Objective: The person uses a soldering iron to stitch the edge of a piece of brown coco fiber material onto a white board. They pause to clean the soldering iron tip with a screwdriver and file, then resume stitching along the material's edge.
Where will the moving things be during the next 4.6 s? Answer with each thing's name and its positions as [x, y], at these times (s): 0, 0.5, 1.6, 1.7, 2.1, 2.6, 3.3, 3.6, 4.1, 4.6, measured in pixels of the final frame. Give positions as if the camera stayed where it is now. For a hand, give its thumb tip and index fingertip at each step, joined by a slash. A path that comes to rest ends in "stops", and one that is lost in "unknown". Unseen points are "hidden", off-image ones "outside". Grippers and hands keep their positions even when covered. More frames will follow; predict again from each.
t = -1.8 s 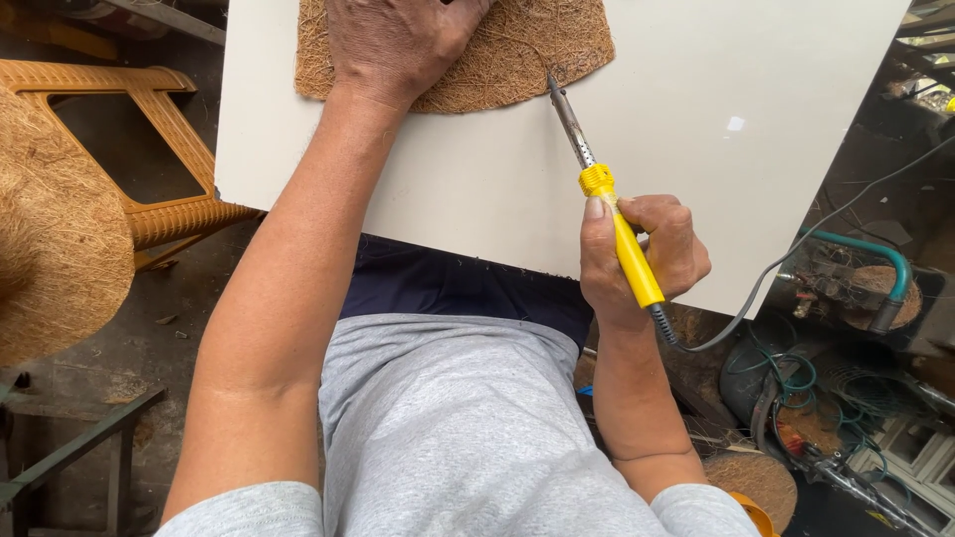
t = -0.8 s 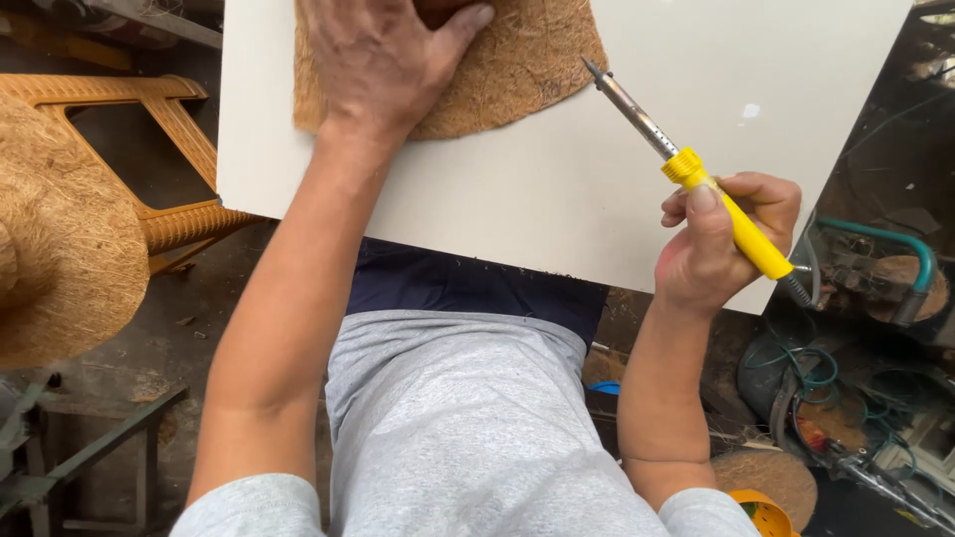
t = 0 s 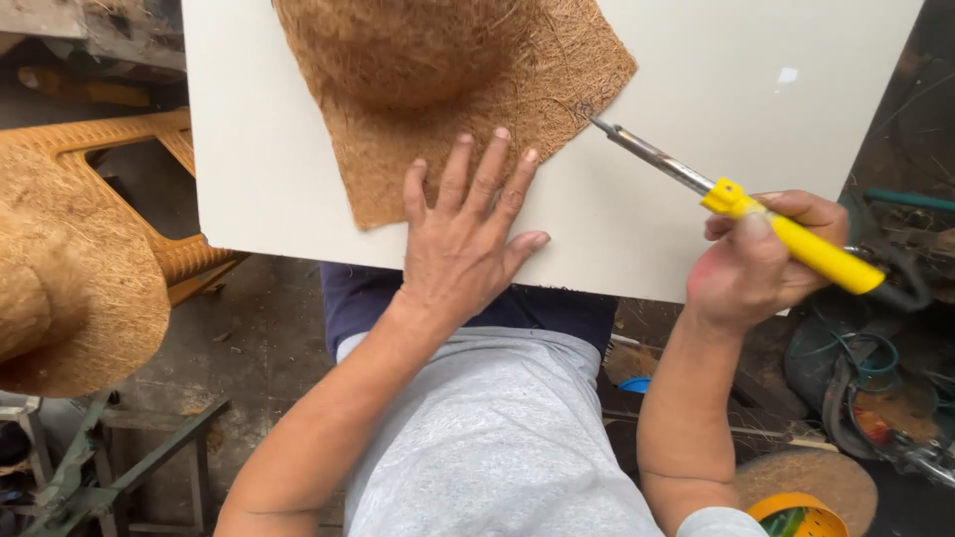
brown coco fiber cap: [440, 67] [422, 64] [446, 79] [443, 77] [426, 94] stops
yellow-handled soldering iron: [731, 201] [781, 109] [861, 8] outside [840, 19] [830, 30] [823, 27] [822, 34] stops
left hand: [552, 234]/[532, 155] [615, 228]/[583, 123] [700, 235]/[744, 181] [698, 233]/[738, 174] [652, 225]/[676, 142] stops
right hand: [756, 218]/[772, 205] [834, 126]/[826, 108] outside outside [884, 5]/outside [872, 10]/outside [861, 7]/outside [860, 12]/[877, 2] stops

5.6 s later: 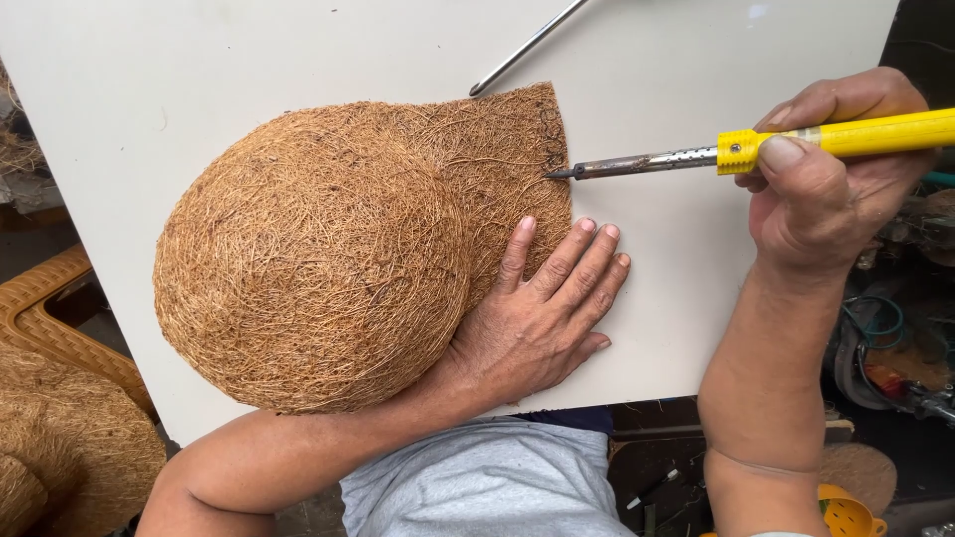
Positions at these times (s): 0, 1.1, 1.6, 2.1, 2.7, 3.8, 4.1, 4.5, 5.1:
yellow-handled soldering iron: [743, 152] [744, 154] [745, 152] [759, 157] [757, 156] [749, 163] [744, 177] stops
right hand: [776, 142]/[796, 120] [775, 139]/[795, 122] [781, 141]/[799, 123] [806, 150]/[822, 128] [795, 146]/[813, 127] [782, 150]/[793, 142] [779, 166]/[792, 158] [778, 176]/[799, 165] [777, 175]/[801, 164]

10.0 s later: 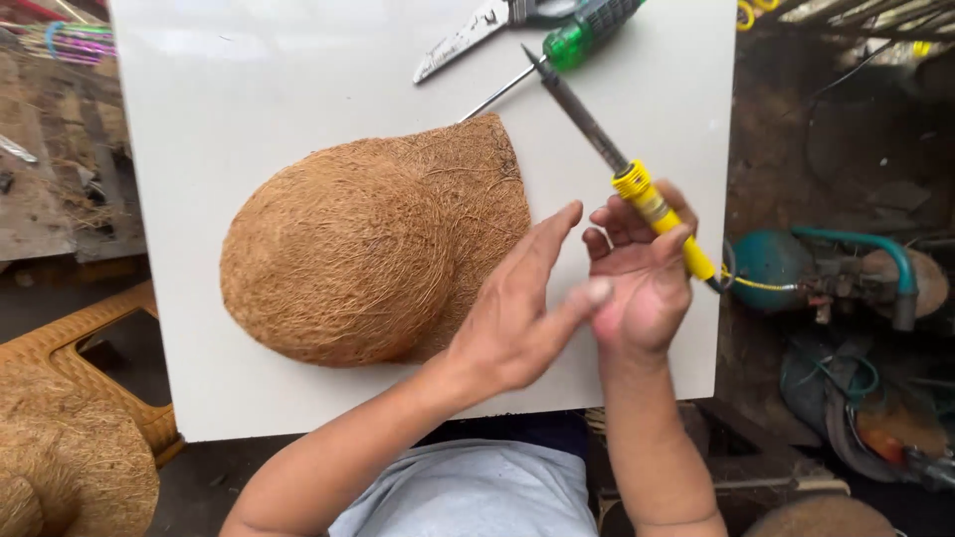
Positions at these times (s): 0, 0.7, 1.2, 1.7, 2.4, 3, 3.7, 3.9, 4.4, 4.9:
yellow-handled soldering iron: [633, 182] [571, 198] [566, 250] [477, 252] [566, 312] [613, 366] [636, 397] [625, 399] [643, 365] [652, 356]
teal-handled scissors: [500, 18] [500, 18] [500, 18] [465, 19] [795, 533] outside outside outside outside outside
left hand: [604, 293]/[580, 209] [556, 184]/[570, 183] [556, 264]/[590, 263] [474, 283]/[514, 270] [559, 335]/[580, 344] [605, 385]/[609, 408] [615, 406]/[607, 428] [622, 409]/[606, 432] [644, 397]/[645, 377] [642, 379]/[648, 361]
right hand: [681, 232]/[662, 191] [712, 390]/[688, 358] [556, 8]/outside [518, 26]/outside [722, 217]/[747, 194] [893, 317]/[891, 310] [944, 372]/[921, 360] outside [910, 303]/[941, 319] [916, 325]/[916, 328]

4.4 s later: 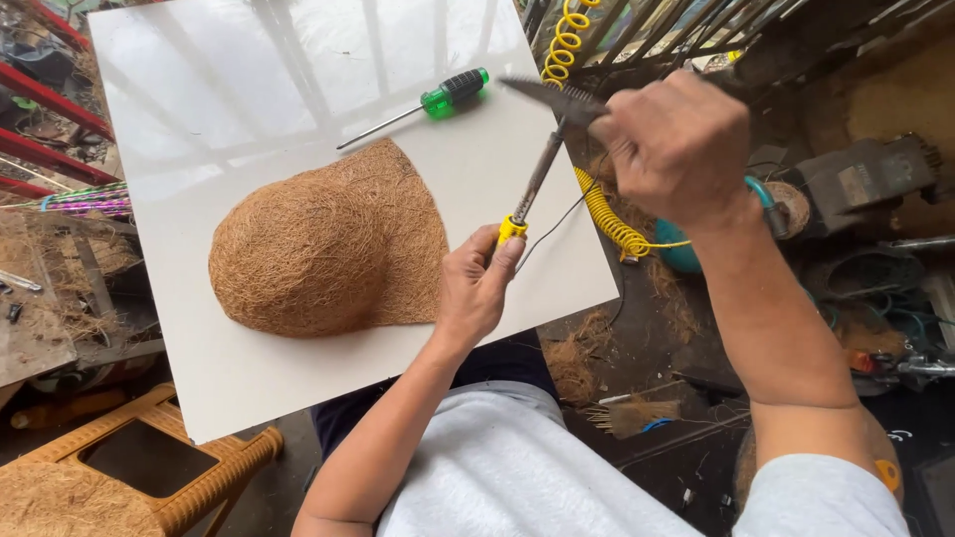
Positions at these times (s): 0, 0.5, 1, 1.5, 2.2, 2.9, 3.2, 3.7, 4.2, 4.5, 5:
yellow-handled soldering iron: [515, 227] [519, 221] [519, 213] [527, 217] [480, 193] [444, 176] [435, 173] [494, 186] [508, 191] [519, 193] [538, 200]
teal-handled scissors: [586, 110] [590, 127] [619, 110] [640, 103] [560, 157] [486, 172] stops
green-handled screwdriver: [422, 106] [422, 106] [422, 106] [422, 106] [422, 106] [422, 108] [528, 90] [604, 292] [613, 290] [640, 292] [649, 316]
left hand: [519, 243]/[525, 242] [514, 232]/[525, 232] [523, 231]/[517, 223] [527, 229]/[516, 224] [488, 217]/[500, 200] [443, 194]/[475, 183] [436, 189]/[461, 184] [493, 201]/[513, 195] [507, 205]/[524, 203] [509, 208]/[525, 199] [533, 215]/[540, 198]
right hand: [601, 107]/[626, 114] [613, 120]/[626, 128] [624, 114]/[660, 129] [641, 112]/[666, 125] [569, 145]/[579, 154] [475, 99]/[438, 71] [544, 133]/[542, 100] [623, 326]/[637, 293] [639, 324]/[645, 293] [652, 326]/[674, 296] [655, 340]/[685, 321]

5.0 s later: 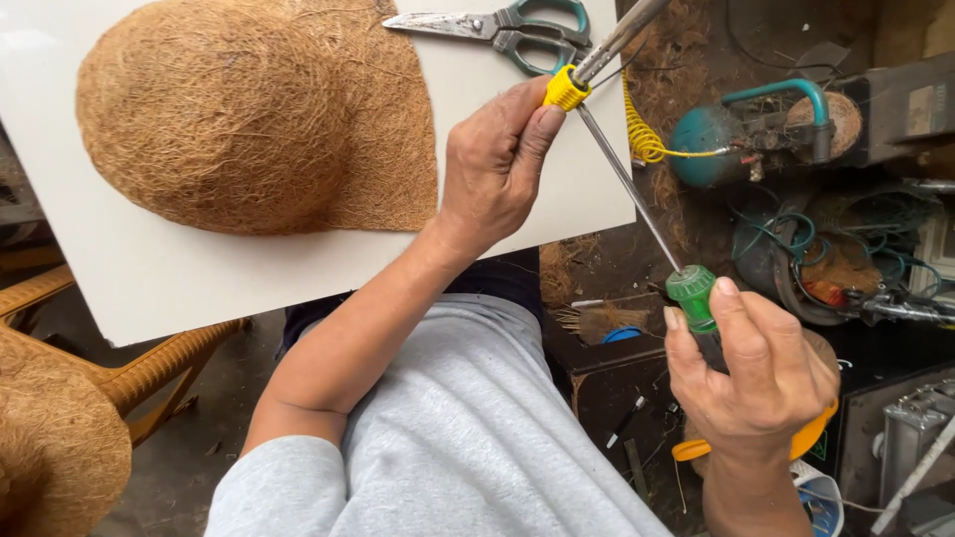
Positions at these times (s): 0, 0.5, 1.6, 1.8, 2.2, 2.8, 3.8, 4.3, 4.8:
yellow-handled soldering iron: [567, 88] [572, 94] [462, 57] [443, 51] [434, 78] [487, 63] [754, 62] [638, 52] [600, 76]
teal-handled scissors: [495, 27] [495, 27] [495, 27] [495, 27] [495, 27] [495, 27] [518, 32] hidden hidden
green-handled screwdriver: [679, 272] [672, 276] [656, 6] outside outside outside stops
left hand: [556, 112]/[570, 84] [562, 118]/[571, 92] [466, 93]/[487, 76] [454, 101]/[474, 86] [452, 112]/[462, 93] [515, 80]/[522, 65] [487, 22]/[493, 15] unknown
right hand: [676, 300]/[722, 286] [664, 311]/[711, 296] [652, 63]/[683, 15] outside outside [523, 219]/[521, 207] [817, 99]/[785, 77] [682, 58]/[674, 57] [643, 76]/[639, 70]

